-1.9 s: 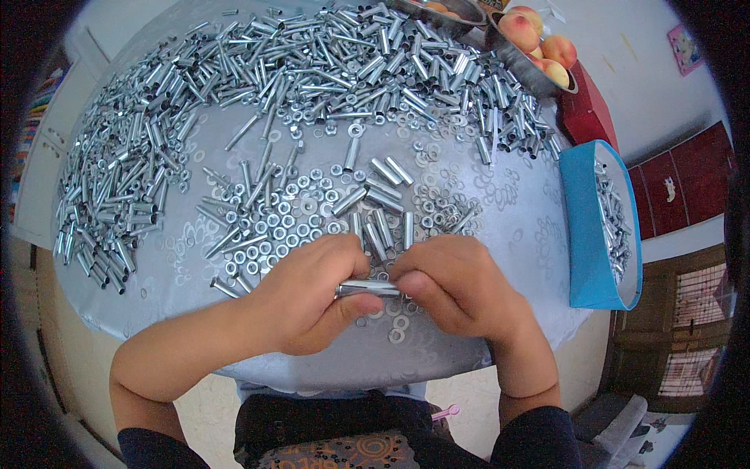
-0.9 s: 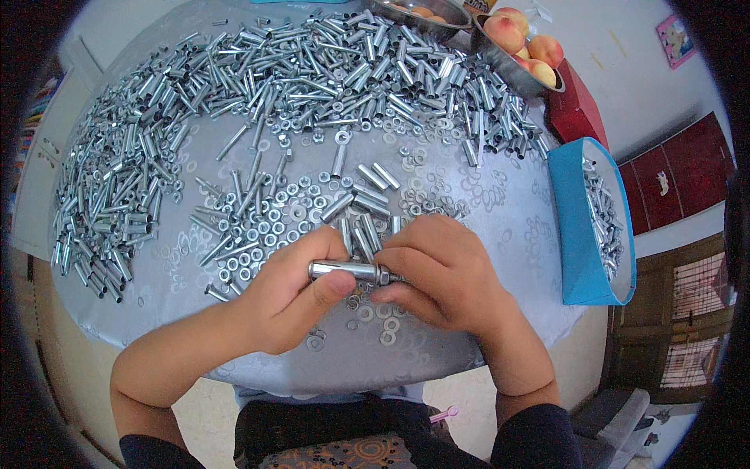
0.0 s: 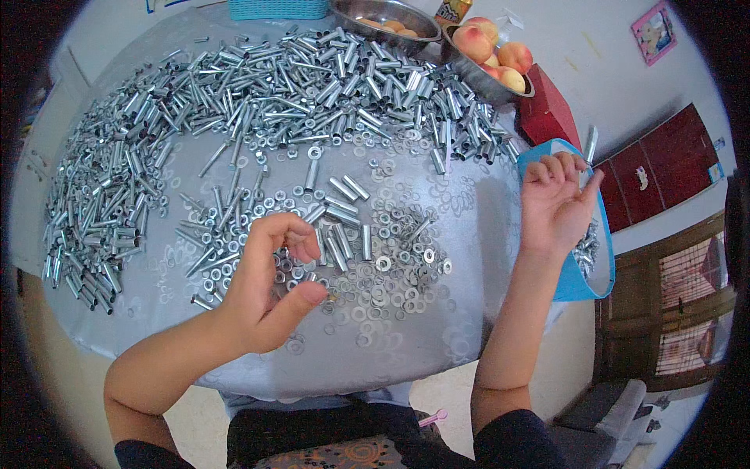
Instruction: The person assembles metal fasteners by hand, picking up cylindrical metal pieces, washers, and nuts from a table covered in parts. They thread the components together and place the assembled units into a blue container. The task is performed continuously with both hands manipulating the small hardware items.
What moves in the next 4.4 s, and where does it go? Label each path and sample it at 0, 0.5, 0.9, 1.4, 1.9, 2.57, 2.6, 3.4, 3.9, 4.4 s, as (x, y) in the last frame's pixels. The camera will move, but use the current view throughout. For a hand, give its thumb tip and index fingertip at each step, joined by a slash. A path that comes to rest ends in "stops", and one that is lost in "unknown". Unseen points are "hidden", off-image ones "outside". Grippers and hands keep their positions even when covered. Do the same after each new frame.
threaded steel bolt: hidden (246, 329) (246, 329) (246, 329) (246, 329) (246, 329) (246, 329) (267, 277) (285, 238) (309, 250)
steel anchor sleeve: hidden (302, 289) (302, 289) (302, 289) (278, 266) (278, 240) (284, 241) (304, 242) (336, 251) (337, 263)
left hand: (322, 290)/(305, 225) (299, 250)/(285, 207) (279, 238)/(286, 216) (301, 307)/(303, 245) (290, 276)/(302, 242) (275, 258)/(262, 237) (272, 264)/(254, 245) (265, 323)/(242, 318) (287, 265)/(286, 255) (309, 270)/(318, 251)
right hand: (597, 167)/(575, 169) (429, 171)/(422, 174) (363, 281)/(347, 221) (372, 251)/(358, 217) (380, 249)/(365, 227) (330, 298)/(291, 268) (331, 296)/(294, 266) (326, 282)/(305, 252) (335, 268)/(339, 245) (342, 280)/(335, 256)

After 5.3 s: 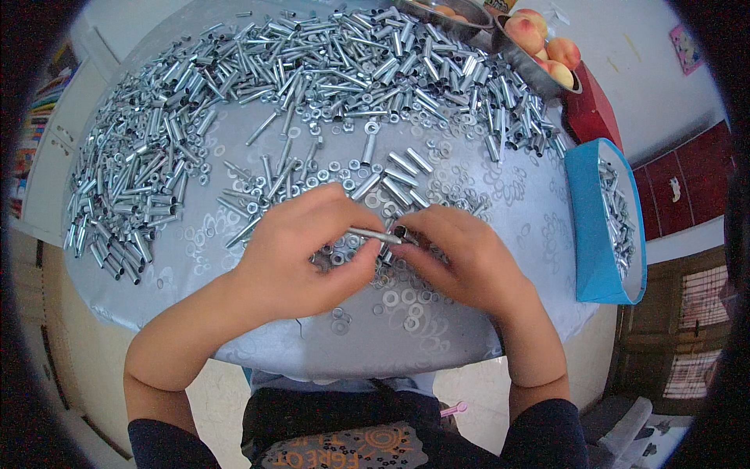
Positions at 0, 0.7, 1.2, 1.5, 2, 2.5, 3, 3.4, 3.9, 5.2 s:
threaded steel bolt: (374, 234) (373, 258) (375, 283) (355, 233) (352, 230) (366, 236) (379, 266) (379, 284) (375, 271) (370, 265)
steel anchor sleeve: (403, 234) (397, 261) (385, 284) (347, 235) (344, 232) (356, 238) (374, 267) (373, 285) (368, 272) (361, 265)
flat steel washer: hidden hidden hidden hidden (434, 250) (420, 254) (403, 260) (406, 279) (394, 267) (385, 262)
left hand: (368, 250)/(374, 230) (386, 279)/(376, 214) (412, 299)/(404, 230) (384, 245)/(376, 215) (374, 238)/(362, 220) (383, 248)/(369, 219) (400, 292)/(378, 251) (392, 319)/(383, 277) (391, 299)/(380, 254) (384, 290)/(365, 256)
right hand: (404, 255)/(406, 228) (398, 274)/(386, 250) (388, 297)/(371, 269) (401, 284)/(394, 239) (434, 257)/(431, 231) (429, 254)/(429, 236) (412, 272)/(416, 251) (410, 290)/(414, 264) (399, 275)/(396, 255) (410, 260)/(406, 246)

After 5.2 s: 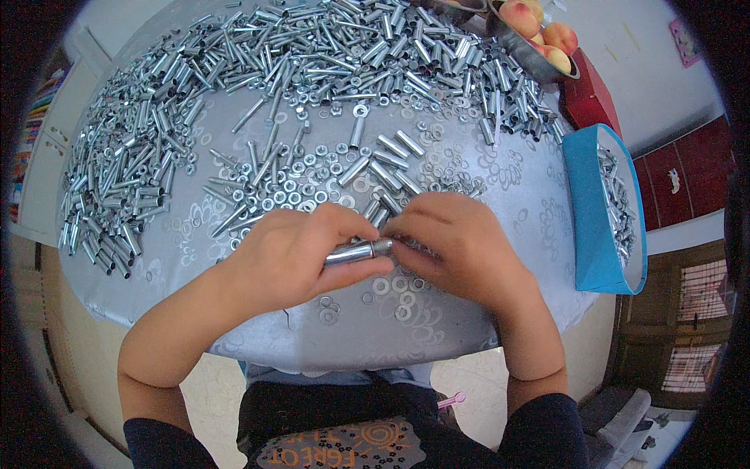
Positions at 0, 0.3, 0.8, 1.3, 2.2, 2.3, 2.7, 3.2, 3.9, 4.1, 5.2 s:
threaded steel bolt: (356, 251) (356, 250) (363, 268) (377, 269) (356, 247) (356, 244) (356, 243) (356, 246) (320, 201) (309, 179) (337, 201)
steel anchor sleeve: (349, 252) (350, 251) (357, 269) (372, 270) (350, 248) (349, 246) (349, 245) (351, 247) (316, 202) (302, 182) (332, 203)
flat steel washer: (374, 249) (373, 246) (377, 266) (381, 267) (365, 246) (364, 242) (365, 241) (365, 243) (332, 193) (321, 172) (349, 195)
small steel lock washer: (390, 242) (386, 239) (385, 262) (387, 265) hidden hidden hidden hidden hidden hidden hidden
left hand: (374, 278)/(353, 242) (373, 271)/(356, 240) (374, 292)/(364, 261) (366, 285)/(370, 255) (357, 263)/(348, 240) (357, 261)/(347, 237) (360, 261)/(354, 229) (359, 258)/(356, 234) (339, 204)/(331, 177) (325, 189)/(309, 165) (344, 213)/(340, 186)
right hand: (400, 246)/(396, 231) (399, 249)/(400, 229) (395, 271)/(391, 246) (395, 275)/(390, 249) (430, 225)/(426, 211) (429, 226)/(426, 212) (425, 254)/(413, 241) (409, 268)/(396, 258) (396, 269)/(386, 264) (394, 265)/(383, 257) (366, 249)/(363, 209)

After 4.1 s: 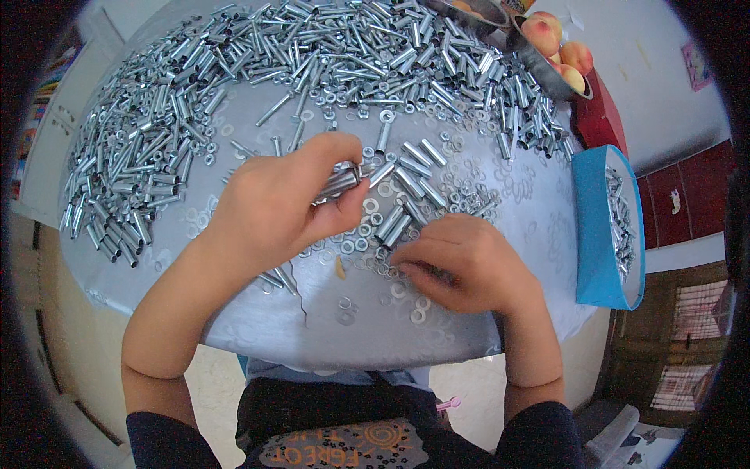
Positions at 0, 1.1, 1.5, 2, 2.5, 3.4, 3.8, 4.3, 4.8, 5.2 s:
threaded steel bolt: (343, 181) (365, 204) (371, 216) (382, 248) (381, 253) (394, 244) (394, 237) (395, 230) (397, 249) (409, 264)
steel anchor sleeve: (336, 183) (361, 206) (366, 218) (376, 249) (374, 254) (392, 245) (391, 238) (391, 231) (393, 249) (405, 264)
flat steel washer: (356, 175) (379, 199) (383, 213) (396, 246) (397, 250) hidden hidden hidden hidden hidden
steel hex nut: hidden hidden (428, 214) (430, 226) (414, 238) (409, 236) (427, 248) (426, 247) (416, 245) (426, 262)
left hand: (358, 191)/(344, 167) (372, 216)/(370, 189) (376, 239)/(373, 208) (388, 266)/(385, 238) (386, 267)/(394, 232) (366, 257)/(378, 243) (388, 245)/(391, 227) (390, 245)/(388, 225) (382, 270)/(382, 259) (384, 282)/(385, 279)
right hand: (414, 270)/(405, 262) (386, 252)/(386, 213) (415, 245)/(429, 193) (423, 260)/(439, 210) (414, 271)/(423, 219) (415, 239)/(396, 224) (422, 207)/(397, 224) (422, 210)/(405, 227) (421, 237)/(407, 271) (425, 259)/(415, 280)

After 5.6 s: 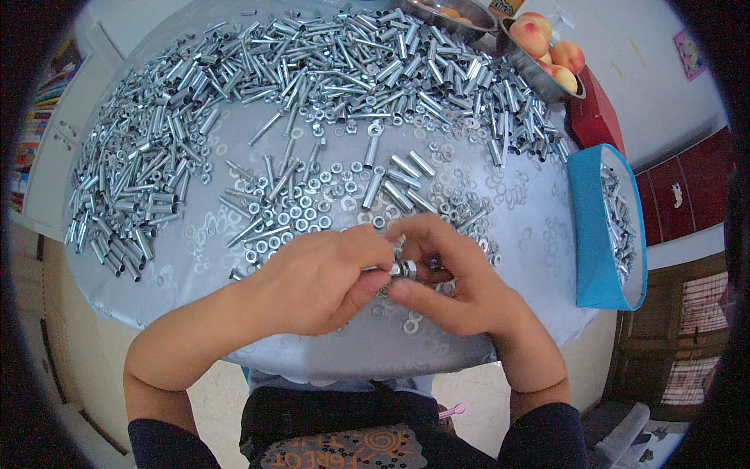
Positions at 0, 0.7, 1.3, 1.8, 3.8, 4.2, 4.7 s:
threaded steel bolt: (387, 270) (389, 269) (392, 274) (388, 271) (391, 288) (381, 282) (379, 292)
steel anchor sleeve: (380, 270) (385, 269) (388, 274) (386, 271) (390, 288) (377, 282) (375, 290)
flat steel washer: (402, 269) (398, 269) hidden hidden (400, 290) (404, 280) (387, 292)
steel hex nut: (410, 270) (406, 269) (409, 274) (407, 271) (407, 292) (411, 281) (393, 293)
left hand: (370, 285)/(369, 281) (366, 284)/(372, 277) (368, 281)/(372, 277) (368, 275)/(366, 272) (370, 286)/(377, 282) (382, 282)/(385, 265) (388, 250)/(350, 303)
right hand: (396, 280)/(398, 271) (392, 292)/(387, 266) (390, 298)/(389, 253) (391, 297)/(395, 253) (390, 315)/(399, 287) (390, 306)/(403, 292) (373, 314)/(388, 277)

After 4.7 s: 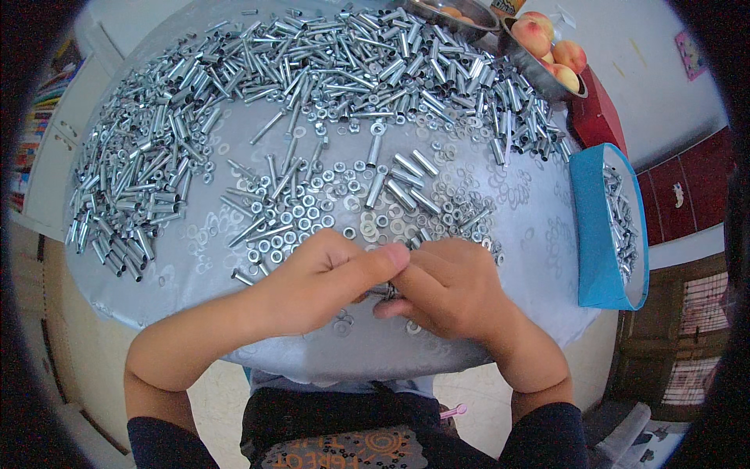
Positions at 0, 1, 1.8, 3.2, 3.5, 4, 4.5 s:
threaded steel bolt: (382, 291) (381, 286) hidden hidden (379, 291) (668, 205) hidden
steel anchor sleeve: (379, 290) (378, 286) hidden hidden (374, 293) (665, 208) hidden
flat steel washer: (390, 291) (388, 285) hidden hidden (404, 279) (677, 198) hidden
steel hex nut: (396, 292) (394, 286) hidden (398, 287) (409, 275) (680, 196) hidden
left hand: (391, 249)/(353, 302) (375, 264)/(352, 280) (378, 270)/(349, 283) (384, 277)/(357, 292) (399, 303)/(358, 290) (393, 310)/(352, 289) (348, 196)/(343, 181)
right hand: (376, 314)/(391, 277) (387, 304)/(400, 287) (383, 292)/(389, 296) (396, 284)/(398, 288) (417, 255)/(408, 279) (660, 212)/(654, 208) (535, 175)/(532, 184)

